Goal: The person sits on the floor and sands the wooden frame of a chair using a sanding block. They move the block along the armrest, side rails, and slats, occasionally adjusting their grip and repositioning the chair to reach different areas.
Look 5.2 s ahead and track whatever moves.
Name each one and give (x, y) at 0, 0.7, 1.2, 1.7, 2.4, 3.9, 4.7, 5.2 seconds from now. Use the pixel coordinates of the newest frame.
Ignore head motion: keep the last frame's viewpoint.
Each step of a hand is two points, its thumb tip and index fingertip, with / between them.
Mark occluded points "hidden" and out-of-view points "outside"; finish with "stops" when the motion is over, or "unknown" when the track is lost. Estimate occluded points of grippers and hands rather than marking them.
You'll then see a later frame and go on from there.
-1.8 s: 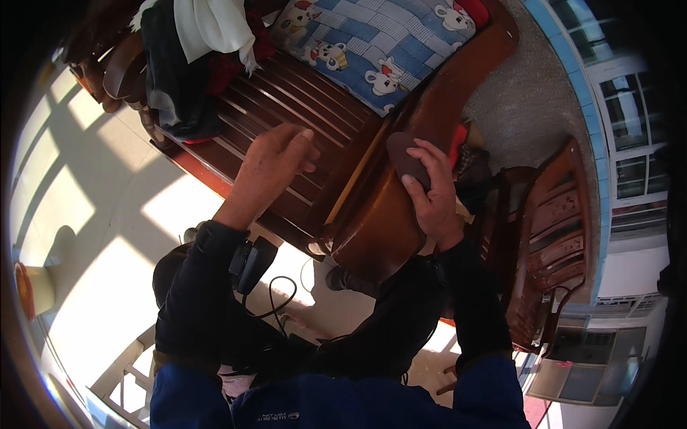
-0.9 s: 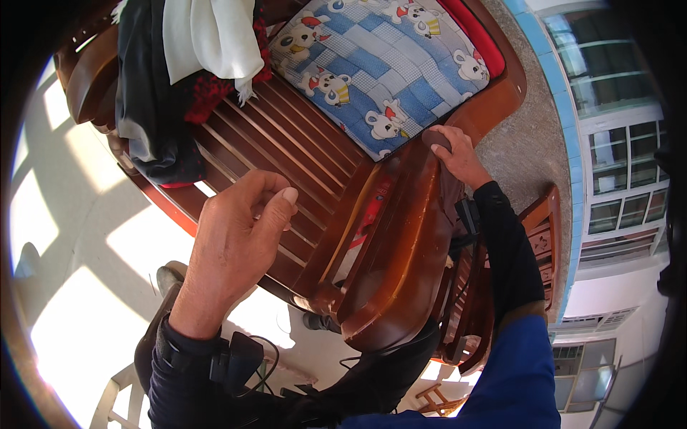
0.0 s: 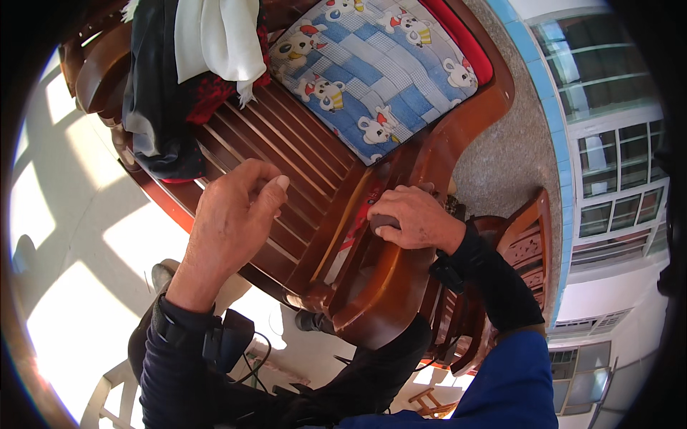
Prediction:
brown wadded cloth pad: (384, 220) (413, 207) (402, 203) (356, 289) (369, 329) (419, 268) (439, 209) (434, 215)
left hand: (279, 179)/(273, 184) (289, 181)/(277, 186) (290, 181)/(279, 185) (283, 182)/(273, 186) (284, 184)/(274, 189) (301, 212)/(291, 212) (316, 220)/(307, 216) (314, 218)/(305, 216)
right hand: (383, 231)/(374, 215) (420, 214)/(414, 190) (410, 204)/(406, 180) (375, 313)/(355, 301) (377, 350)/(361, 358) (414, 285)/(432, 262) (436, 218)/(450, 199) (433, 231)/(447, 207)

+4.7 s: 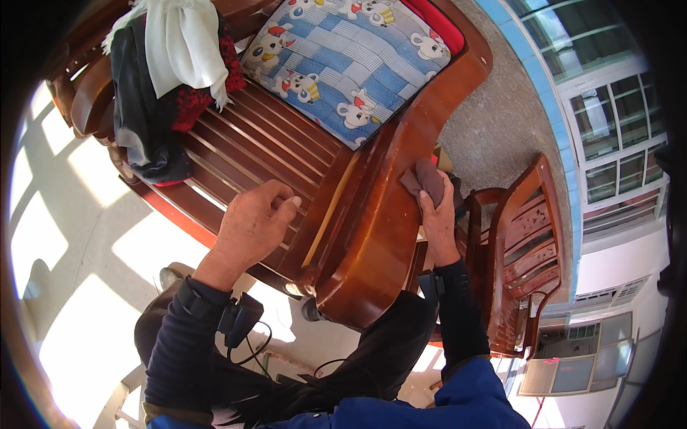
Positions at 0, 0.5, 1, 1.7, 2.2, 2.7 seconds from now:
brown wadded cloth pad: (425, 181) (419, 188) (374, 288) (336, 338) (312, 319) (366, 333)
right hand: (422, 191)/(436, 170) (420, 203)/(430, 177) (376, 306)/(373, 300) (340, 345)/(338, 325) (329, 313)/(318, 298) (381, 312)/(371, 297)

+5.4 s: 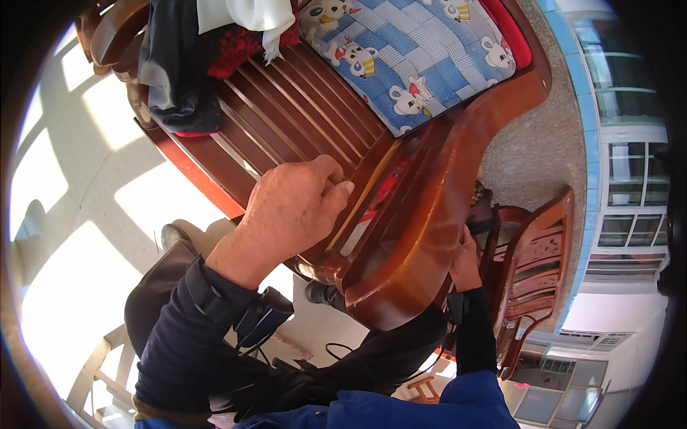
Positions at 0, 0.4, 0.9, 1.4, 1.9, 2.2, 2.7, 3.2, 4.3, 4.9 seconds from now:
brown wadded cloth pad: hidden (499, 210) (433, 184) (415, 199) (396, 191) (392, 188) (389, 192) (423, 158) (369, 242) (371, 251)
left hand: (338, 189)/(332, 183) (346, 183)/(339, 178) (387, 198)/(372, 158) (411, 205)/(403, 166) (414, 189)/(394, 156) (394, 194)/(387, 146) (385, 204)/(388, 159) (432, 152)/(418, 129) (364, 236)/(382, 226) (367, 232)/(384, 223)

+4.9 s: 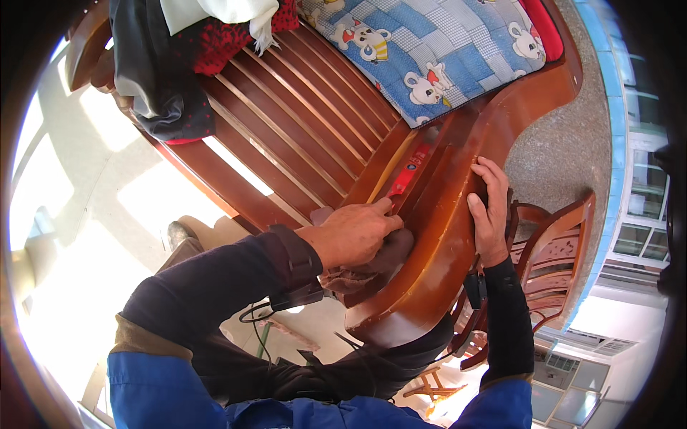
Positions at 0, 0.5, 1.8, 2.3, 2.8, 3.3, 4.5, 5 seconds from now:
brown wadded cloth pad: (378, 260) (341, 289) (370, 267) (447, 395) (326, 216) (326, 231) (319, 188) (305, 195)
left hand: (374, 239)/(395, 229) (334, 284)/(361, 269) (363, 275)/(376, 240) outside/(432, 403) (314, 207)/(321, 176) (323, 234)/(331, 213) (315, 196)/(325, 180) (290, 208)/(302, 194)
right hand: (472, 196)/(476, 167) (466, 190)/(471, 164) (465, 189)/(469, 163) (466, 192)/(470, 163) (466, 190)/(470, 163) (464, 191)/(469, 163) (462, 191)/(467, 163) (458, 188)/(465, 162)

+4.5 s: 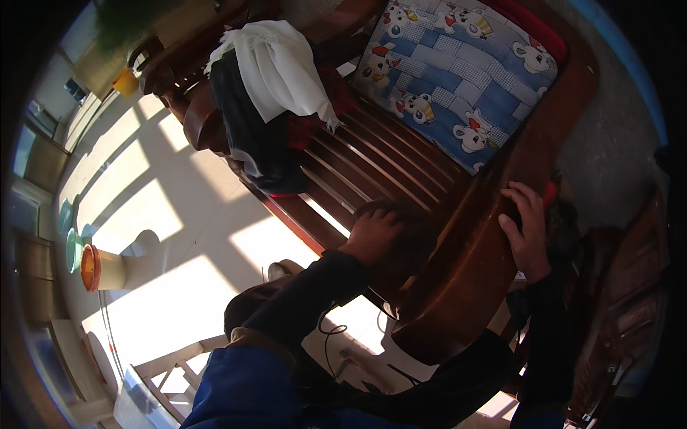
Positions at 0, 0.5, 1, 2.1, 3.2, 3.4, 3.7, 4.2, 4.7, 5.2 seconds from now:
brown wadded cloth pad: (395, 236) (384, 241) (346, 221) (383, 237) (369, 227) (366, 228) (374, 230) (368, 227) (368, 229) (361, 232)
bundle of white, black and red clothes: (270, 102) (270, 102) (270, 102) (270, 102) (264, 99) (267, 97) (264, 96) (279, 94) (296, 90) (309, 46)
left hand: (392, 243)/(400, 229) (370, 253)/(381, 241) (340, 234)/(343, 217) (376, 243)/(377, 216) (344, 220)/(340, 199) (340, 223)/(334, 205) (350, 226)/(339, 205) (338, 223)/(333, 207) (337, 223)/(329, 206) (329, 216)/(325, 203)
right hand: (503, 218)/(506, 192) (502, 217)/(506, 192) (498, 218)/(503, 194) (505, 218)/(509, 194) (250, 87)/(279, 35) (262, 81)/(290, 35) (246, 99)/(280, 42) (283, 88)/(303, 38) (314, 70)/(325, 40) (350, 5)/outside

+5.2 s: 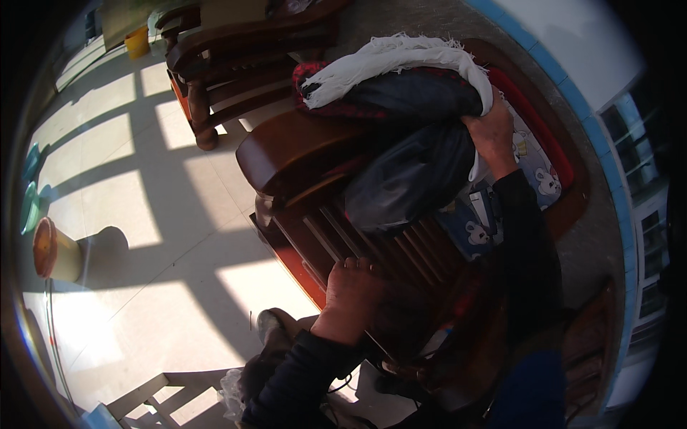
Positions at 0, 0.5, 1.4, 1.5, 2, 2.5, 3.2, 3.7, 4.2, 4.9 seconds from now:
bundle of white, black and red clothes: (403, 123) (577, 178) (572, 283) (571, 280) (566, 296) (573, 311) (508, 302) (508, 302) (512, 300) (535, 310)
left hand: (371, 290)/(367, 276) (371, 285)/(367, 268) (422, 379)/(425, 370) (421, 376)/(423, 370) (404, 415)/(404, 411) outside outside/(395, 428) (390, 428)/(393, 420) (391, 427)/(390, 418) (382, 425)/(383, 411)
right hand: (459, 108)/(477, 83) (634, 172)/(647, 155) (624, 280)/(637, 267) (624, 280)/(637, 268) (618, 303)/(631, 293) (614, 310)/(627, 305) (518, 311)/(530, 298) (514, 320)/(529, 314) (513, 317)/(533, 305) (519, 314)/(527, 298)

